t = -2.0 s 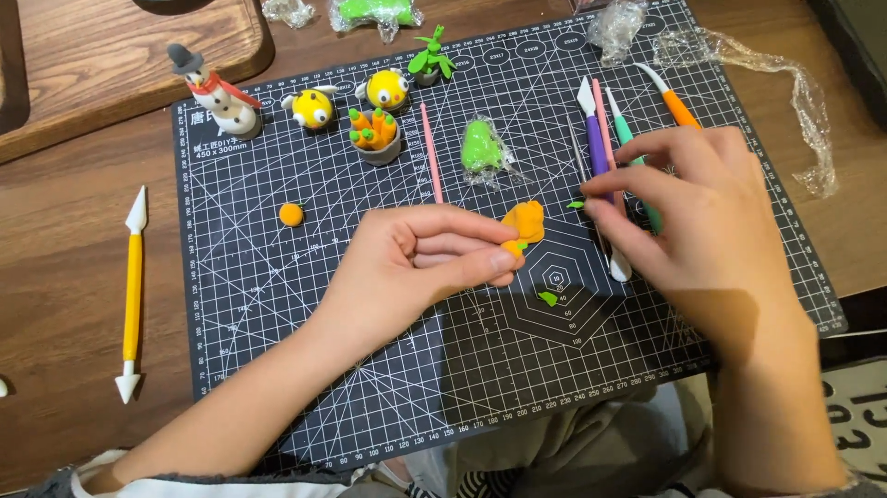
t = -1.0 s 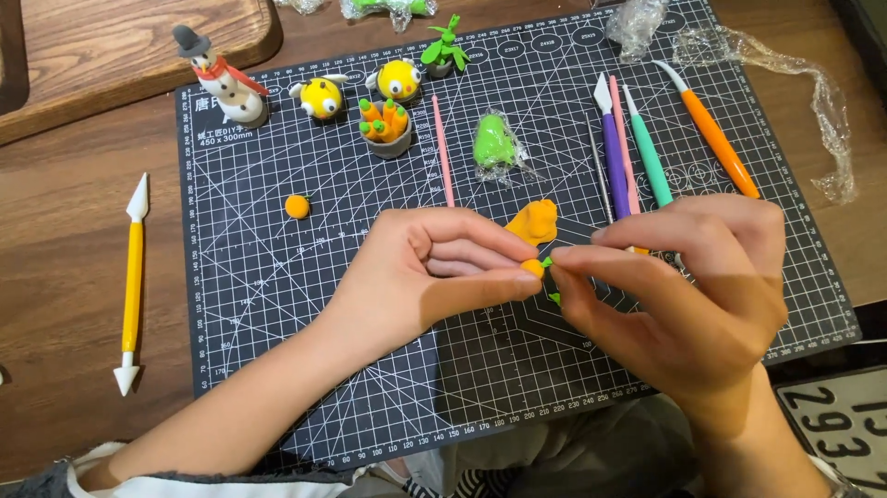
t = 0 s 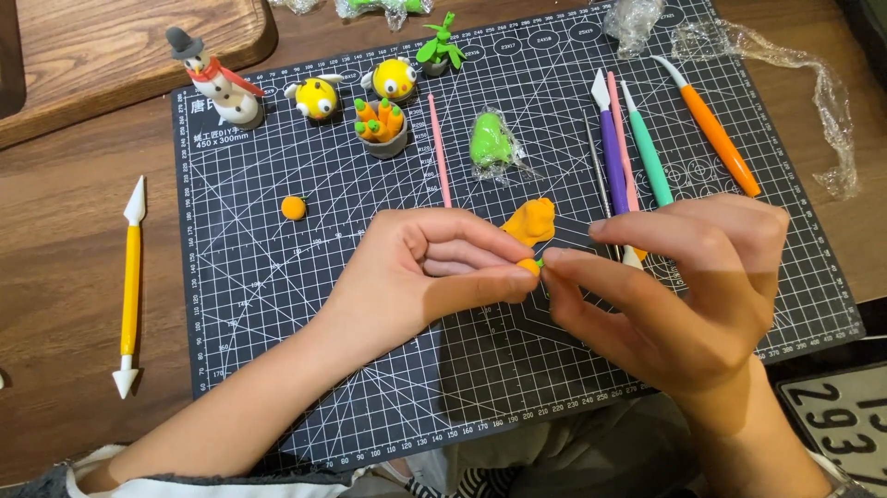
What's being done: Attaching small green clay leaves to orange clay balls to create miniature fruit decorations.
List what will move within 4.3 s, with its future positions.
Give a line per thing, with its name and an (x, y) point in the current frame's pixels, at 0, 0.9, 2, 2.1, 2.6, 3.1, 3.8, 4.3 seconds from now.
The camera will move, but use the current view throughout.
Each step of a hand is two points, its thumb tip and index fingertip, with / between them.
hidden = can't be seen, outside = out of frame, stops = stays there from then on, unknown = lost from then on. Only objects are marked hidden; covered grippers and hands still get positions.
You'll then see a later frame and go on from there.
small orange clay ball: (528, 268) (532, 276) (528, 262) (528, 261) (525, 258) (525, 257) (523, 253) (517, 243)
small green clay leaf: (541, 263) hidden (533, 251) (533, 250) (533, 246) (532, 242) (527, 245) (521, 234)
left hand: (526, 286)/(533, 258) (529, 291)/(532, 272) (516, 272)/(531, 254) (515, 270)/(533, 251) (514, 268)/(533, 249) (513, 266)/(528, 248) (512, 265)/(531, 242) (505, 255)/(530, 231)
right hand: (546, 256)/(554, 256) (540, 268)/(550, 269) (535, 271)/(537, 235) (534, 274)/(539, 237) (535, 274)/(542, 240) (546, 281)/(556, 234) (548, 284)/(553, 240) (555, 277)/(561, 233)

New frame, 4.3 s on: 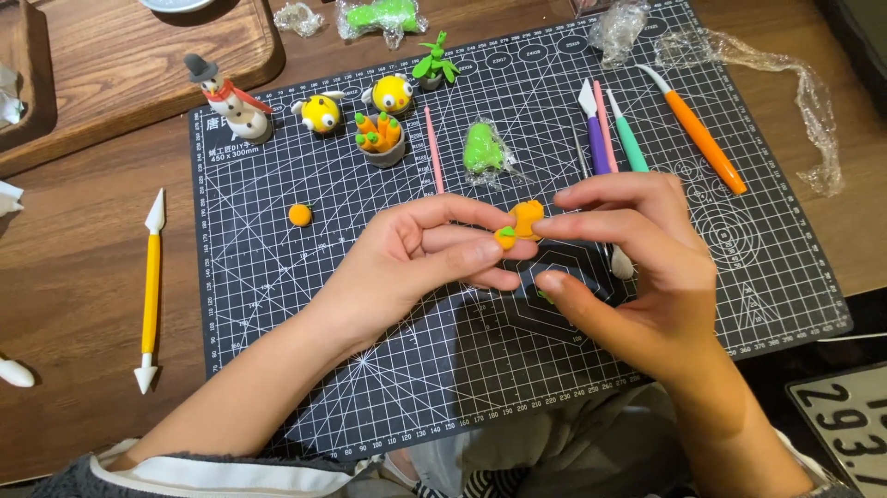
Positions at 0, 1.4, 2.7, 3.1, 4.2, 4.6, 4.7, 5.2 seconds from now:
small orange clay ball: (504, 239) (515, 250) (269, 233) (280, 232) (287, 271) stops
small green clay leaf: (507, 231) (523, 250) (275, 230) (287, 230) (301, 270) stops
left hand: (492, 250)/(517, 228) (500, 258)/(520, 230) (254, 240)/(261, 218) (264, 238)/(274, 217) unknown
right hand: (539, 270)/(544, 229) (531, 265)/(550, 229) (535, 268)/(537, 246) (531, 269)/(533, 248) (555, 232)/(553, 234) (571, 226)/(568, 233) (581, 237)/(575, 244) (403, 326)/(402, 330)

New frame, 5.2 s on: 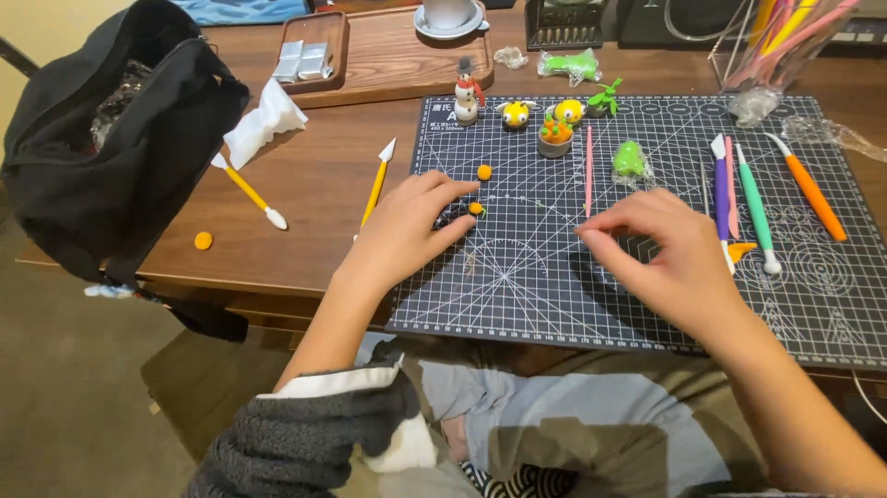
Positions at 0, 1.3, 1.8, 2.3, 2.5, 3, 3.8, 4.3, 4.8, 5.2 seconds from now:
small orange clay ball: (475, 209) (472, 180) stops
small green clay leaf: (482, 212) (473, 178) (474, 179) (475, 179) (475, 180) (476, 182) (477, 179) stops
left hand: (471, 221)/(476, 189) (471, 185)/(464, 173) (472, 189)/(466, 178) (475, 191)/(465, 178) (475, 190)/(467, 177) (474, 191)/(468, 178) (489, 185)/(484, 168) (482, 186)/(475, 177) stops
right hand: (590, 234)/(585, 240) (491, 167)/(492, 154) (485, 191)/(489, 164) (485, 194)/(494, 174) (486, 194)/(494, 174) (489, 192)/(493, 172) (491, 177)/(491, 174) (495, 176)/(494, 167) (492, 192)/(486, 178) (494, 192)/(487, 178)

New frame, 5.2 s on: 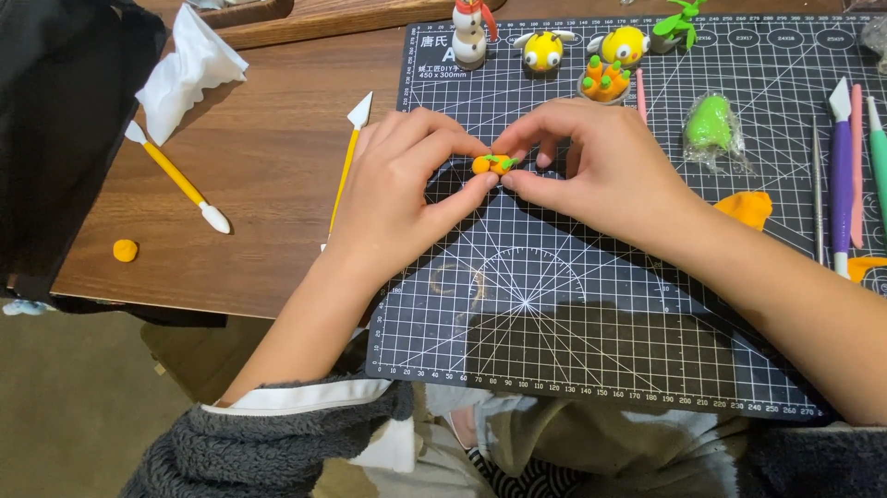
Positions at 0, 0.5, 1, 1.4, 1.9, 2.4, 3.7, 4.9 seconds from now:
small orange clay ball: (481, 165) (484, 167) (487, 167) (471, 157) (476, 152) (485, 142) (491, 147) (495, 160)
small green clay leaf: (491, 158) (496, 161) (499, 164) (478, 155) (483, 153) (495, 142) (506, 141) hidden
larger orange clay ball with green leaf: (500, 165) (499, 166) (500, 167) (519, 151) (520, 150) (503, 181) stops
left hand: (490, 177)/(483, 161) (498, 177)/(484, 161) (498, 180)/(491, 161) (476, 171)/(479, 144) (468, 168)/(474, 137) (475, 152)/(485, 138) (480, 159)/(488, 140) (488, 168)/(493, 152)
right hand: (506, 179)/(496, 158) (501, 181)/(494, 157) (499, 188)/(492, 161) (524, 168)/(523, 149) (524, 163)/(526, 145) (515, 155)/(525, 128) (517, 137)/(523, 131) (514, 145)/(514, 142)

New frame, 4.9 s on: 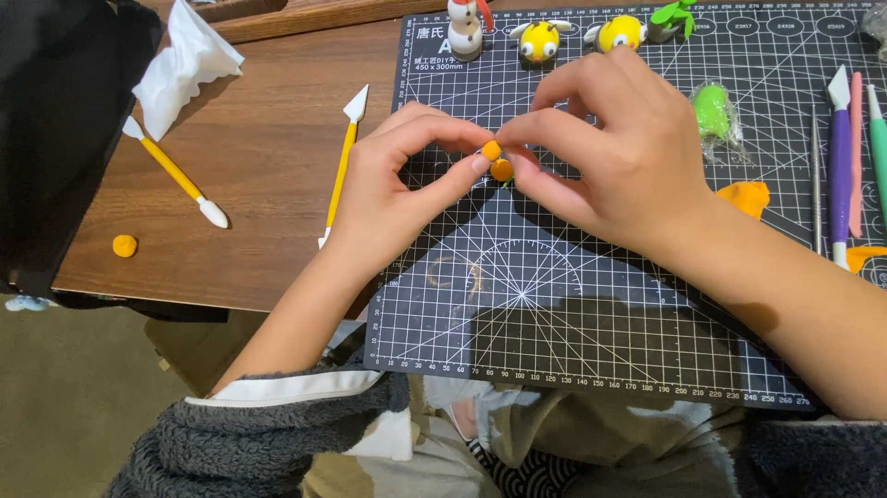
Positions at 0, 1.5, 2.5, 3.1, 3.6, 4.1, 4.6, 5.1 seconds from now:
left hand: (484, 159)/(489, 142) (487, 166)/(489, 135) (489, 171)/(484, 145) (484, 164)/(489, 148) (481, 161)/(493, 151) (475, 150)/(491, 144) stops
right hand: (510, 135)/(510, 132) (503, 155)/(508, 137) (504, 155)/(508, 149) (505, 154)/(513, 148) (502, 154)/(510, 150) (503, 151)/(510, 142) (509, 139)/(511, 138) (511, 128)/(507, 131)

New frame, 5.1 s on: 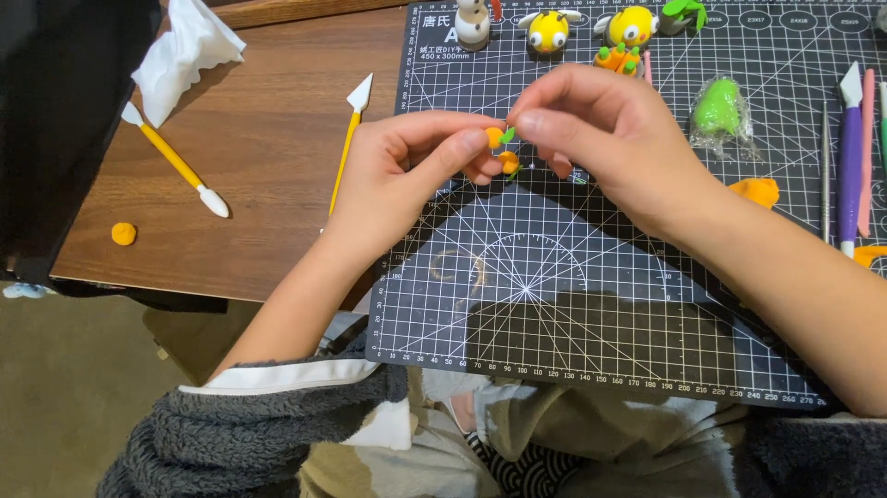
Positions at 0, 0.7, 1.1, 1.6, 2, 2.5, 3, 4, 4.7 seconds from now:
small orange clay ball: (493, 137) (459, 102) (460, 104) (485, 130) (539, 99) (585, 118) (578, 130) hidden hidden
small green clay leaf: (509, 134) (467, 89) (468, 89) (496, 122) (556, 89) (590, 112) (587, 120) hidden hidden
left hand: (481, 137)/(501, 126) (442, 100)/(473, 103) (443, 101)/(477, 104) (464, 122)/(497, 128) (466, 123)/(500, 125) (495, 169)/(502, 146) (503, 173)/(510, 144) (508, 175)/(524, 143) (514, 183)/(524, 146)
right hand: (523, 120)/(518, 123) (490, 170)/(479, 73) (495, 161)/(486, 68) (491, 158)/(481, 91) (535, 107)/(539, 89) (581, 130)/(593, 115) (571, 145)/(582, 123) (580, 146)/(571, 136) (540, 179)/(537, 173)

